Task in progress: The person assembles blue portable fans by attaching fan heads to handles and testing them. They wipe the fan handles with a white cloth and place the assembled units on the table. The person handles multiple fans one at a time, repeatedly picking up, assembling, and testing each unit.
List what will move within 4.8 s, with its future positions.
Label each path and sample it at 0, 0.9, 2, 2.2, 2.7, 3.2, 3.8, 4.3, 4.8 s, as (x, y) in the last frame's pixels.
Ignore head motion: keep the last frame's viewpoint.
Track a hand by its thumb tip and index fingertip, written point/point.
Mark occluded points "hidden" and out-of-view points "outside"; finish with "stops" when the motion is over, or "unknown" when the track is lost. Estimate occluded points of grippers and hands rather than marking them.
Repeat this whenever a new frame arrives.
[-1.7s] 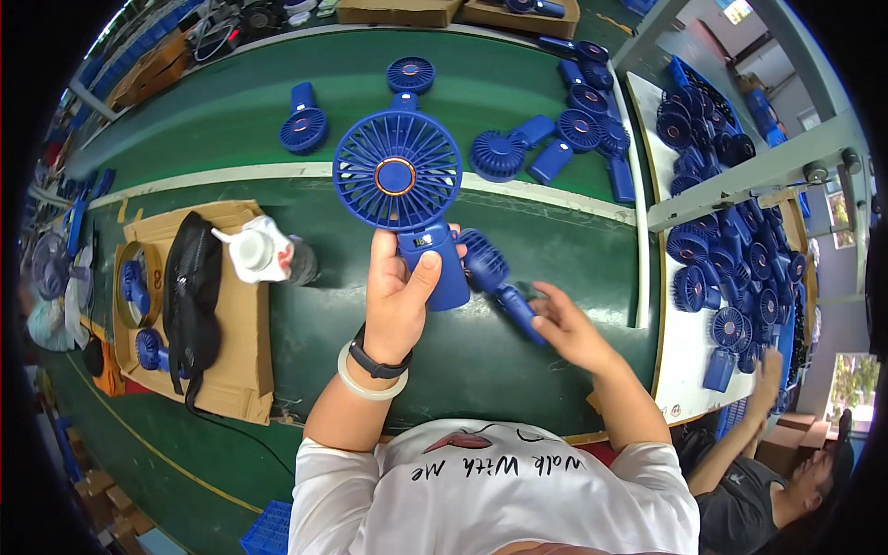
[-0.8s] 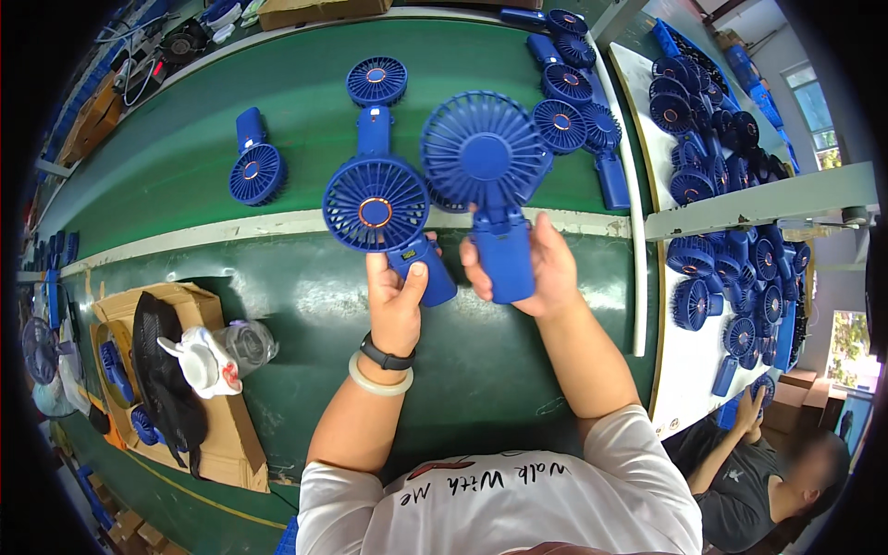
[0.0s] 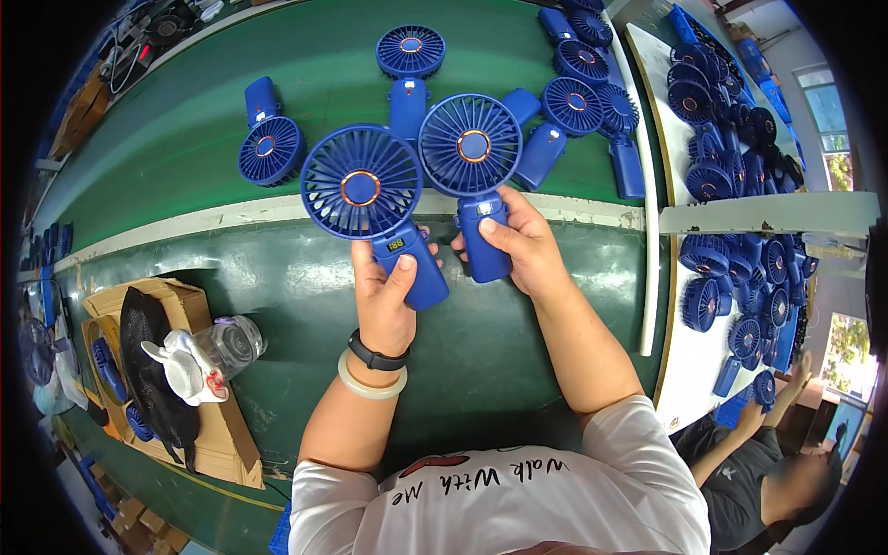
blue portable fan: (376, 211) (393, 233) (360, 250) (288, 256) (303, 242) (316, 230) (312, 234) (322, 240) (324, 240)
blue portable fan: (475, 175) (469, 182) (396, 223) (315, 210) (335, 199) (352, 193) (346, 199) (348, 202) (359, 202)
blue portable fan: (516, 110) (516, 110) (507, 207) (468, 332) (433, 407) stops
blue portable fan: (561, 123) (561, 123) (561, 123) (561, 123) (528, 228) (519, 400) stops
blue portable fan: (620, 130) (620, 130) (620, 130) (620, 130) (620, 130) (627, 132) (566, 360) stops
blue portable fan: (269, 136) (269, 136) (269, 136) (269, 136) (269, 136) (269, 136) (269, 136) (378, 116) (476, 94)
left hand: (411, 256)/(391, 218) (397, 265)/(410, 208) (364, 295)/(415, 218) (302, 302)/(339, 214) (308, 279)/(353, 209) (315, 262)/(370, 209) (313, 263)/(354, 209) (338, 274)/(364, 207) (331, 276)/(369, 204)
right hand: (480, 221)/(471, 192) (462, 236)/(456, 196) (511, 258)/(500, 228) (512, 347)/(494, 335) (551, 292)/(552, 256) (615, 160)/(638, 153) (582, 247)/(580, 210) (433, 139)/(425, 90) (560, 129)/(462, 142)

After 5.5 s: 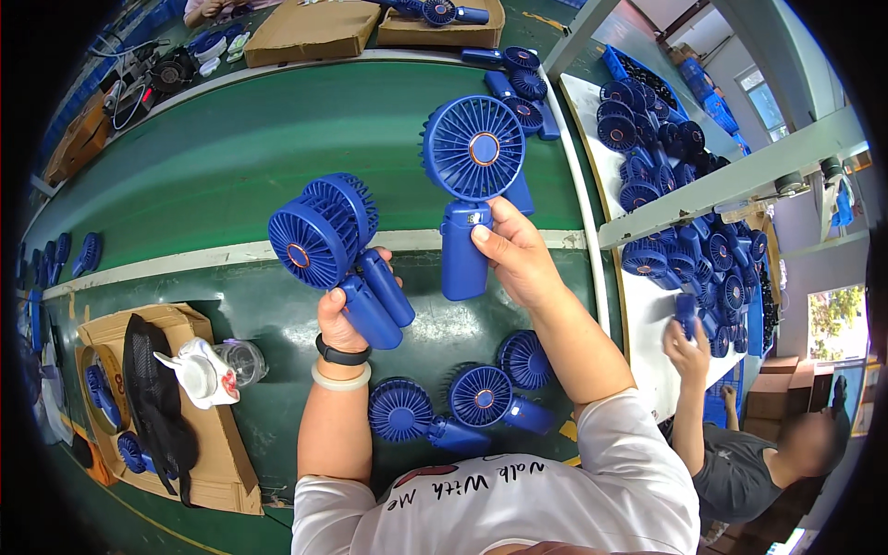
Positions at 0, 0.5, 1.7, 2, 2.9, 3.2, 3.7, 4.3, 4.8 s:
blue portable fan: (329, 271) (332, 269) (332, 266) (333, 265) (339, 264) (334, 261) (334, 260) (346, 258) (337, 263)
blue portable fan: (470, 182) (471, 188) (475, 171) (476, 169) (535, 140) (485, 181) (475, 5) stops
blue portable fan: (518, 185) (518, 185) (518, 185) (518, 185) (518, 185) (518, 185) (518, 185) (557, 163) (523, 173)
right hand: (473, 227)/(460, 200) (471, 234)/(463, 202) (537, 194)/(466, 210) (537, 193)/(466, 210) (562, 177)/(504, 174) (482, 219)/(468, 206) (417, 93)/(411, 76) (549, 194)/(568, 186) (561, 204)/(505, 194)

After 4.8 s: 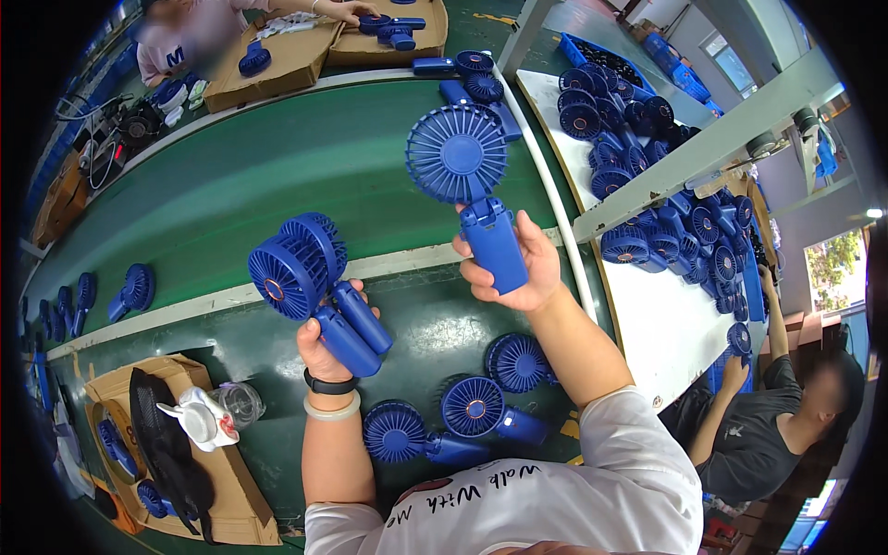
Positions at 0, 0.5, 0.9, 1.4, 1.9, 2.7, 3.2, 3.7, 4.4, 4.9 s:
blue portable fan: (305, 304) (309, 303) (320, 342) (363, 398) (496, 360) (654, 347) (675, 297) stops
blue portable fan: (332, 272) (334, 273) (345, 291) (403, 354) (463, 348) (638, 327) hidden hidden hidden hidden
blue portable fan: (415, 438) (415, 438) (415, 438) (415, 438) (415, 438) (355, 428) (357, 421) (366, 405) (357, 336) (362, 339)
blue portable fan: (488, 412) (488, 412) (488, 412) (488, 412) (488, 412) (488, 412) (488, 412) (483, 401) (434, 277) (428, 285)
blue portable fan: (469, 187) (437, 239) (457, 265) (464, 309) (442, 348) (631, 310) hidden hidden hidden hidden
left hand: (310, 322)/(333, 278) (311, 323)/(340, 276) (338, 390)/(361, 285) (389, 445)/(412, 319) (496, 453)/(435, 371) (384, 468)/(359, 451) (387, 475)/(356, 453) (364, 453)/(387, 415) (395, 366)/(374, 337) (393, 371)/(378, 340)
right hand: (522, 208)/(463, 207) (476, 275)/(431, 256) (463, 313)/(452, 266) (466, 360)/(463, 307) (512, 451)/(441, 376) (631, 401)/(630, 352) (668, 303)/(687, 288) (503, 438)/(500, 406) (477, 307)/(424, 294) (482, 300)/(425, 322)

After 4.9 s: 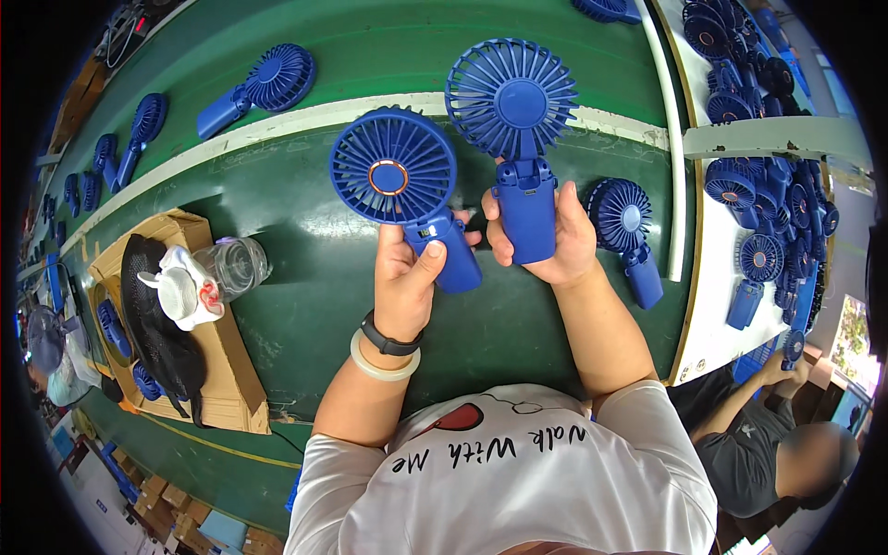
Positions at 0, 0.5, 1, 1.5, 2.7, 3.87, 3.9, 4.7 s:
blue portable fan: (407, 194) (398, 197) (384, 185) (368, 199) (349, 209) (367, 193) (364, 194) (393, 181)
blue portable fan: (516, 136) (516, 137) (514, 137) (500, 157) (500, 152) (412, 181) (409, 183) (443, 168)
blue portable fan: (626, 233) (626, 233) (626, 233) (626, 233) (626, 233) (626, 233) (626, 233) (606, 224)
left hand: (442, 241)/(429, 196) (436, 242)/(429, 205) (450, 249)/(416, 199) (463, 269)/(448, 231) (446, 277)/(428, 213) (349, 295)/(443, 196) (351, 295)/(446, 193) (413, 261)/(439, 185)
right hand: (580, 176)/(499, 185) (579, 177)/(496, 178) (571, 172)/(490, 183) (498, 212)/(492, 170) (489, 217)/(486, 165) outside outside (613, 276)/(624, 237)

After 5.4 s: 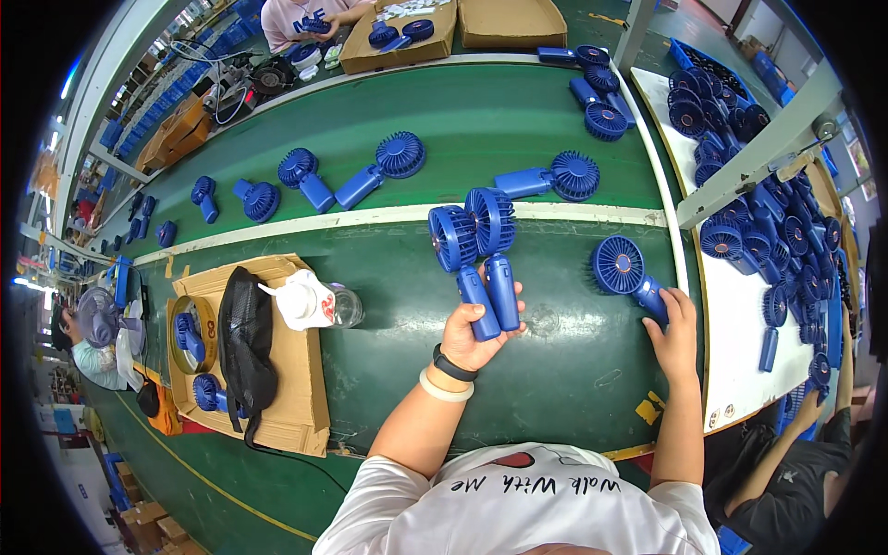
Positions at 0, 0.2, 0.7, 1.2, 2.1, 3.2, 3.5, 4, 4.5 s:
blue portable fan: (461, 264) (458, 265) (450, 266) (448, 268) (447, 268) (538, 311) (689, 370) (725, 340) (736, 316)
blue portable fan: (494, 247) (492, 248) (483, 247) (482, 247) (482, 248) (551, 268) (693, 330) (734, 316) (749, 293)
blue portable fan: (629, 276) (619, 271) (568, 216) (567, 219) (562, 235) (575, 235) (693, 297) (747, 301) hidden
blue portable fan: (387, 164) (387, 164) (387, 164) (387, 164) (387, 164) (387, 164) (387, 164) (556, 158) (497, 212)
left hand: (479, 310)/(493, 262) (497, 313)/(489, 264) (493, 314)/(475, 264) (491, 315)/(475, 267) (494, 317)/(476, 268) (566, 363)/(567, 315) (582, 340)/(606, 308) (513, 197)/(508, 176) (517, 297)/(509, 248)
right hand: (651, 322)/(666, 290) (632, 308)/(643, 272) (605, 241)/(557, 233) (606, 242)/(557, 246) (557, 271)/(553, 249) (558, 352)/(553, 287) (668, 400)/(677, 343) (722, 364)/(755, 330) (645, 314)/(650, 297)

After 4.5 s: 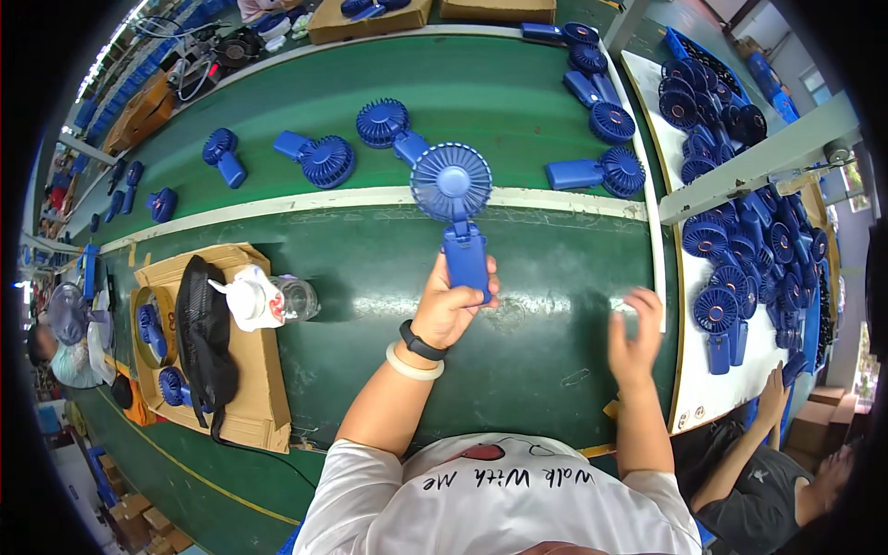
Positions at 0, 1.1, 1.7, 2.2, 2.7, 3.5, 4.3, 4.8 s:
blue portable fan: (457, 211) (449, 228) (448, 233) (452, 235) (442, 228) (425, 230) (424, 233) (486, 269)
blue portable fan: (604, 172) (534, 139) (603, 263) (571, 229) (541, 199) (526, 217) (529, 216) (562, 270)
left hand: (481, 293)/(475, 239) (472, 271)/(468, 243) (478, 272)/(469, 236) (479, 273)/(471, 237) (467, 268)/(455, 236) (479, 292)/(468, 259) (480, 303)/(466, 236) (507, 342)/(515, 290)
right hand: (619, 314)/(625, 298) (555, 188)/(563, 173) (642, 300)/(645, 285) (580, 269)/(583, 239) (561, 222)/(524, 210) (515, 253)/(515, 223) (513, 254)/(511, 228) (501, 126)/(500, 118)

